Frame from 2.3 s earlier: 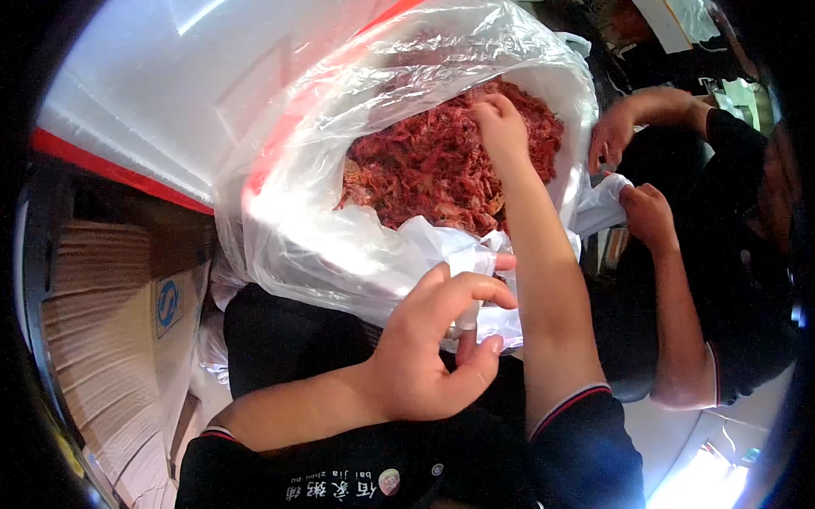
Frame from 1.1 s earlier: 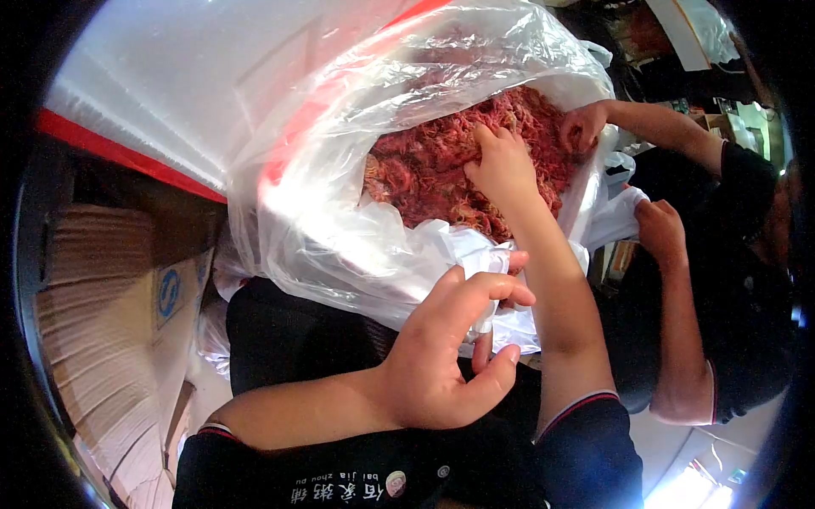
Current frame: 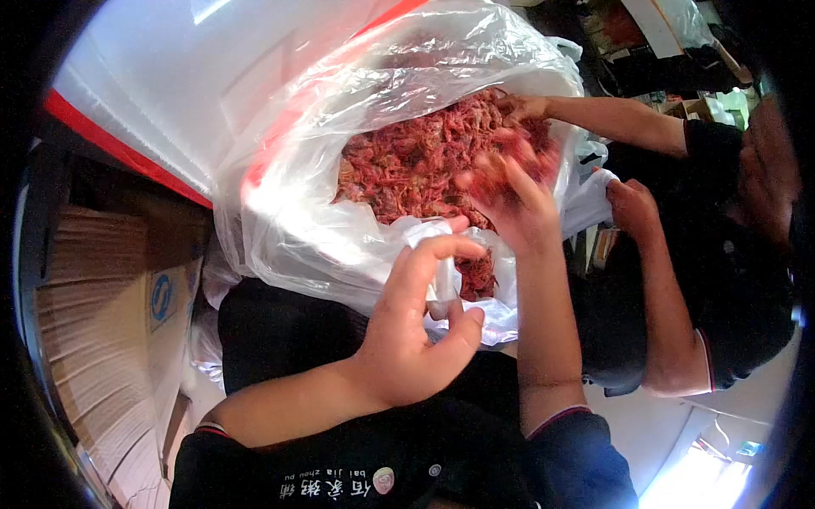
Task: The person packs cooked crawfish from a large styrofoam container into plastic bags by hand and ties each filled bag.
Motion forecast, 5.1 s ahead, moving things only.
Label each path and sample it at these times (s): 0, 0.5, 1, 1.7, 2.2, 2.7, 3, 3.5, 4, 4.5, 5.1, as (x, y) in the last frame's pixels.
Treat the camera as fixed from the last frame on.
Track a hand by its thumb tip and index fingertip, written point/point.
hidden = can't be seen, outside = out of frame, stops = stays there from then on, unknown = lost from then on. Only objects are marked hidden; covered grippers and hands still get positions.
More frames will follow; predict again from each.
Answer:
white plastic carrier bag: (466, 274) (470, 270) (451, 251) (476, 264) (476, 261) (446, 235) (436, 235) (443, 238) (458, 248) (453, 246) (430, 238)
handful of red crawfish: hidden hidden (468, 140) (520, 177) hidden hidden hidden hidden hidden hidden hidden
handful of red crawfish: hidden hidden hidden hidden hidden hidden (456, 137) (422, 165) (473, 164) hidden hidden
left hand: (472, 316)/(477, 256) (478, 325)/(486, 268) (475, 318)/(490, 263) (480, 319)/(499, 270) (486, 338)/(503, 279) (471, 322)/(495, 263) (474, 314)/(491, 257) (491, 339)/(508, 288) (476, 327)/(508, 278) (476, 318)/(488, 269) (469, 332)/(494, 296)
right hand: (509, 165)/(503, 138) (463, 150)/(478, 131) (452, 150)/(461, 129) (544, 146)/(496, 140) (493, 271)/(487, 245) (401, 155)/(408, 124) (434, 146)/(451, 144) (410, 176)/(420, 160) (468, 134)/(464, 125) (477, 216)/(471, 190) (364, 159)/(353, 148)

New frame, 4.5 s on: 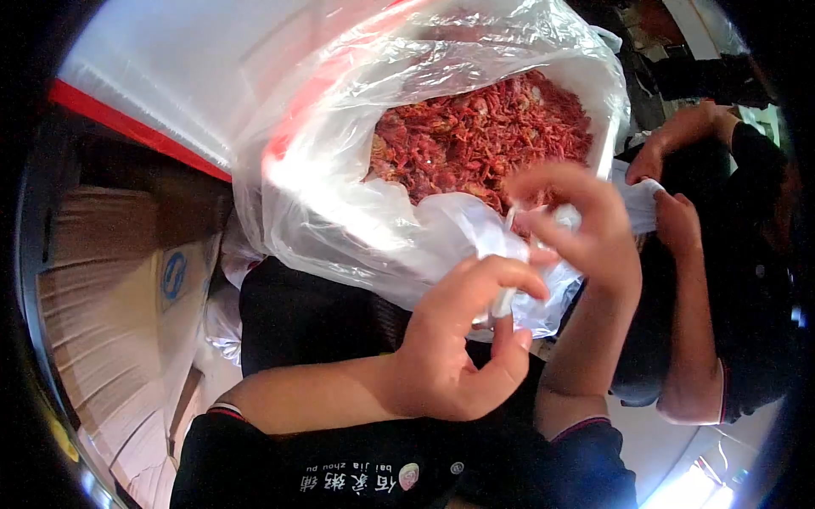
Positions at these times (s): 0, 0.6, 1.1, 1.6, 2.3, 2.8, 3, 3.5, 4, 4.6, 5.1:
white plastic carrier bag: (499, 252) (471, 237) (509, 263) (538, 252) (487, 228) (464, 219) (466, 224) (475, 228) (543, 267) (559, 294) (540, 273)
handful of red crawfish: hidden (391, 138) (561, 185) hidden hidden hidden hidden hidden hidden hidden hidden
handful of red crawfish: hidden hidden hidden hidden hidden hidden (394, 144) (466, 125) (508, 239) hidden hidden
left hand: (516, 335)/(535, 283) (506, 347)/(537, 311) (503, 324)/(513, 233) (514, 348)/(537, 271) (514, 354)/(546, 310) (501, 347)/(532, 301) (508, 350)/(536, 307) (488, 312)/(506, 235) (509, 323)/(529, 247) (532, 413)/(553, 402) (523, 415)/(564, 387)
right hand: (524, 215)/(519, 185) (397, 137)/(385, 124) (587, 166)/(560, 153) (455, 236)/(458, 223) (455, 114)/(447, 104) (417, 93)/(416, 77) (392, 140)/(395, 134) (459, 138)/(460, 122) (514, 260)/(518, 220) (635, 355)/(647, 337) (556, 177)/(558, 167)

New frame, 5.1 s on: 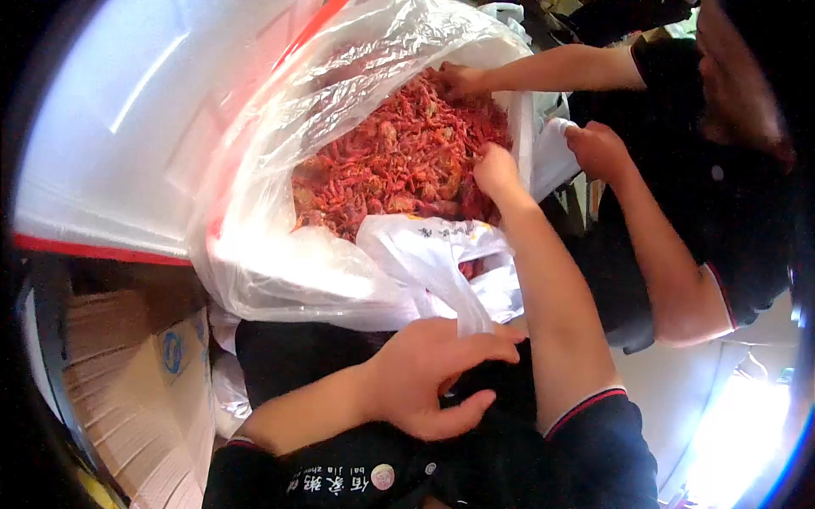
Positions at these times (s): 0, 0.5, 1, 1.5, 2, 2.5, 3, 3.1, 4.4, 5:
white plastic carrier bag: (446, 261) (436, 239) (447, 246) (451, 241) (443, 238) (438, 245) (458, 249) (462, 247) (466, 245) (440, 237)
handful of red crawfish: hidden hidden hidden hidden (480, 190) (497, 176) (458, 246) (457, 247) hidden hidden
left hand: (475, 396)/(508, 359) (454, 375)/(486, 336) (440, 346)/(469, 305) (418, 332)/(423, 250) (430, 341)/(443, 265) (428, 332)/(435, 262) (416, 329)/(417, 253) (421, 331)/(423, 256) (411, 329)/(376, 227) (444, 354)/(455, 302)
right hand: (481, 162)/(481, 152) (474, 159)/(484, 147) (481, 131)/(483, 131) (482, 194)/(482, 180) (480, 194)/(472, 175) (489, 182)/(492, 165) (470, 240)/(463, 201) (487, 177)/(490, 162) (402, 277)/(408, 241) (466, 167)/(480, 150)

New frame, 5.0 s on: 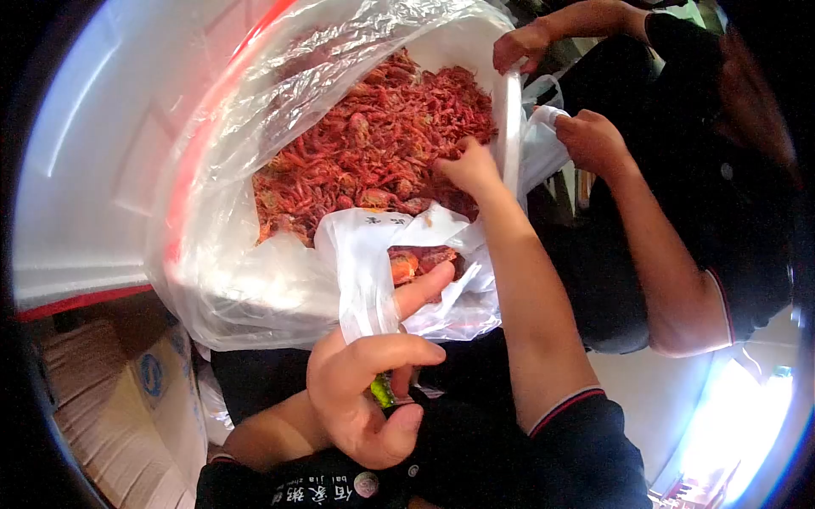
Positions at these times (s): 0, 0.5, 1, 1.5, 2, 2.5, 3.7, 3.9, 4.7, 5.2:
white plastic carrier bag: (407, 267) (388, 256) (393, 270) (397, 257) (405, 269) (403, 310) (413, 286) (397, 269) (404, 275) (409, 291)
handful of red crawfish: hidden (450, 149) (474, 167) (443, 175) (491, 167) (397, 262) hidden hidden hidden hidden
handful of red crawfish: hidden hidden hidden hidden hidden hidden hidden (412, 165) (461, 163) (495, 208)
left hand: (416, 404)/(427, 345) (412, 404)/(420, 337) (408, 396)/(425, 337) (412, 405)/(416, 332) (405, 383)/(423, 333) (346, 367)/(321, 259) (434, 475)/(460, 442) (425, 468)/(448, 433) (381, 446)/(422, 389) (344, 387)/(353, 261)
right hand: (446, 158)/(461, 139) (441, 158)/(448, 133) (475, 151)/(468, 141) (447, 187)/(449, 165) (477, 165)/(478, 150) (399, 279)/(397, 228) (388, 192)/(382, 177) (415, 172)/(414, 158) (436, 174)/(450, 151) (466, 198)/(500, 187)

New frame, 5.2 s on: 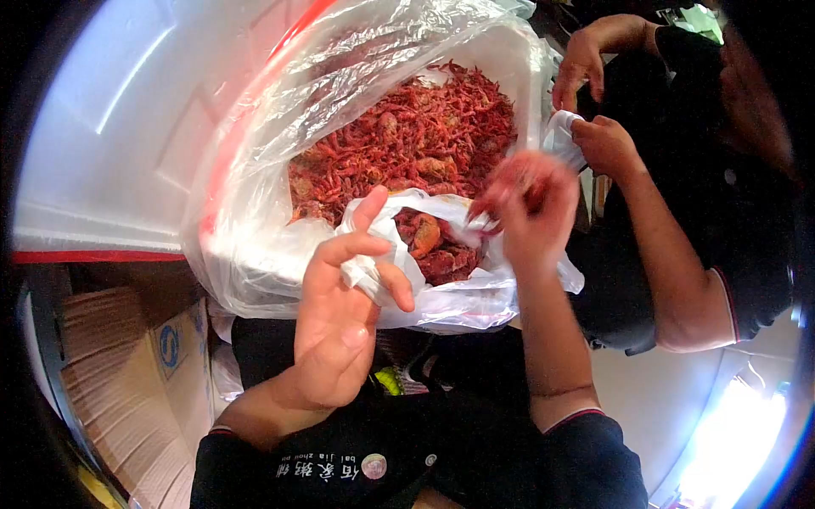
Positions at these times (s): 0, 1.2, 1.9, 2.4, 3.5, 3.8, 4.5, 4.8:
white plastic carrier bag: (436, 255) (390, 232) (384, 236) (400, 244) (378, 206) (381, 214) (405, 257) (391, 242)
handful of red crawfish: hidden (402, 179) (471, 136) hidden hidden hidden hidden hidden
left hand: (373, 335)/(387, 229) (407, 408)/(457, 355) (366, 362)/(387, 258) (402, 393)/(432, 316) (387, 362)/(428, 298) (376, 363)/(410, 297) (445, 380)/(451, 295) (436, 384)/(461, 328)
right hand: (487, 187)/(517, 179) (393, 195)/(408, 179) (471, 107)/(467, 105) (446, 192)/(444, 173) (389, 91)/(381, 89) (426, 99)/(418, 94) (396, 233)/(401, 221) (427, 151)/(435, 140)

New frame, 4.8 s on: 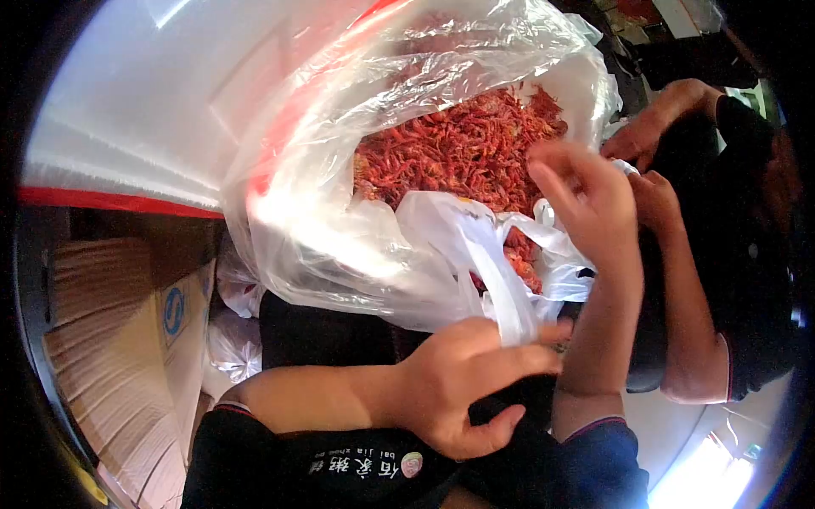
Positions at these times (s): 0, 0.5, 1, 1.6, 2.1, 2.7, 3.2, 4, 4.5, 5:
white plastic carrier bag: (490, 257) (468, 238) (467, 242) (523, 265) (523, 263) (513, 237) (516, 240) (529, 253) (543, 302) (529, 259)
handful of red crawfish: hidden (452, 144) (423, 171) (541, 267) hidden hidden hidden hidden hidden hidden
handful of red crawfish: hidden hidden hidden hidden hidden (531, 191) (550, 176) (574, 185) (511, 255) hidden
left hand: (509, 405)/(549, 356) (491, 408)/(523, 372) (498, 409)/(528, 375) (478, 334)/(474, 219) (485, 411)/(529, 357) (501, 412)/(538, 377) (499, 410)/(537, 376) (481, 344)/(515, 293) (493, 345)/(522, 295) (553, 193)/(543, 185)
right hand: (532, 171)/(536, 160) (448, 161)/(449, 150) (424, 190)/(430, 179) (558, 252)/(548, 231) (565, 218)/(561, 215) (523, 187)/(527, 180) (547, 179)/(549, 182) (563, 181)/(563, 175) (504, 263)/(506, 232) (581, 276)/(576, 272)

